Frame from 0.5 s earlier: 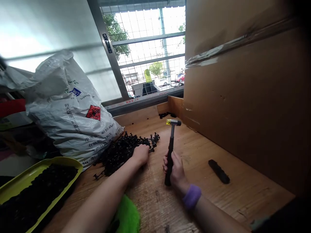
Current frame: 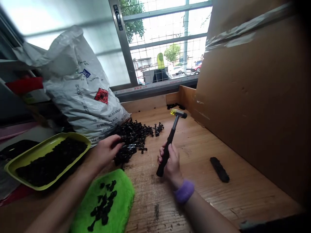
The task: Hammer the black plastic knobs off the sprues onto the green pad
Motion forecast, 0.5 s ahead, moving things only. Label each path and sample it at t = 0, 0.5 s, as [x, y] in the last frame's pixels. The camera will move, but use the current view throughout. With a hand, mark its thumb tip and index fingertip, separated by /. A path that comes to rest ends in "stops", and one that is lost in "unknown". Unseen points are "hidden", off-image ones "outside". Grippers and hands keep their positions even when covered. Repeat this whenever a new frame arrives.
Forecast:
small mallet with yellow and black head: [171, 137] [154, 146]
black plastic sprue with knobs: [121, 144] [75, 190]
left hand: [122, 144]/[121, 141] [72, 200]/[78, 194]
right hand: [169, 143]/[165, 147] [154, 150]/[148, 155]

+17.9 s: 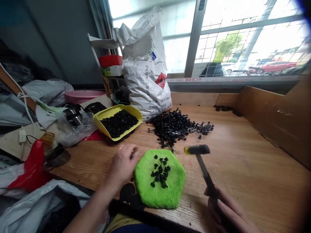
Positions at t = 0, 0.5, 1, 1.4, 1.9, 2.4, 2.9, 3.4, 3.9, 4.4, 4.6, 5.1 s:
small mallet with yellow and black head: hidden [211, 188] [210, 186] [198, 173] [179, 162] [179, 157] [179, 159] [191, 158] [198, 155] [196, 157] [196, 157] [192, 161]
black plastic sprue with knobs: [133, 153] [141, 149] [152, 150] [153, 150] [153, 152] [152, 151] [150, 152] [148, 151] [153, 151] [159, 154] stops
left hand: [142, 152]/[142, 152] [144, 152]/[142, 154] [155, 150]/[152, 154] [155, 150]/[152, 155] [154, 150]/[150, 155] [155, 150]/[150, 154] [154, 150]/[150, 154] [153, 150]/[152, 152] [161, 149]/[161, 150] [164, 151]/[164, 152] stops

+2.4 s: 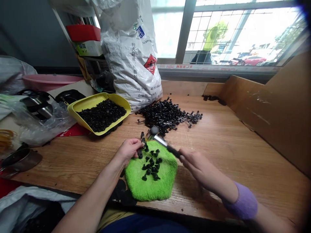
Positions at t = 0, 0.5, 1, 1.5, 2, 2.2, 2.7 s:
small mallet with yellow and black head: [172, 150] [172, 153] [183, 150] [190, 147] [188, 148] [188, 148] [184, 153]
black plastic sprue with knobs: [142, 144] [141, 146] [139, 145] [144, 144] [150, 147] stops
left hand: [145, 144]/[141, 150] [145, 145]/[141, 149] [143, 145]/[143, 146] [152, 143]/[152, 144] [155, 145]/[156, 146] stops
right hand: [182, 158]/[183, 164] [180, 157]/[185, 166] [193, 158]/[190, 167] [199, 153]/[190, 156] [198, 156]/[187, 150] [197, 156]/[187, 150] [194, 161]/[196, 168]

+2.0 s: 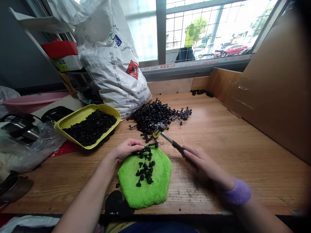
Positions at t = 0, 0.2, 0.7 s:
small mallet with yellow and black head: [177, 146] [177, 147] [174, 152]
right hand: [186, 153]/[177, 148] [186, 153]/[177, 148] [183, 158]/[186, 165]

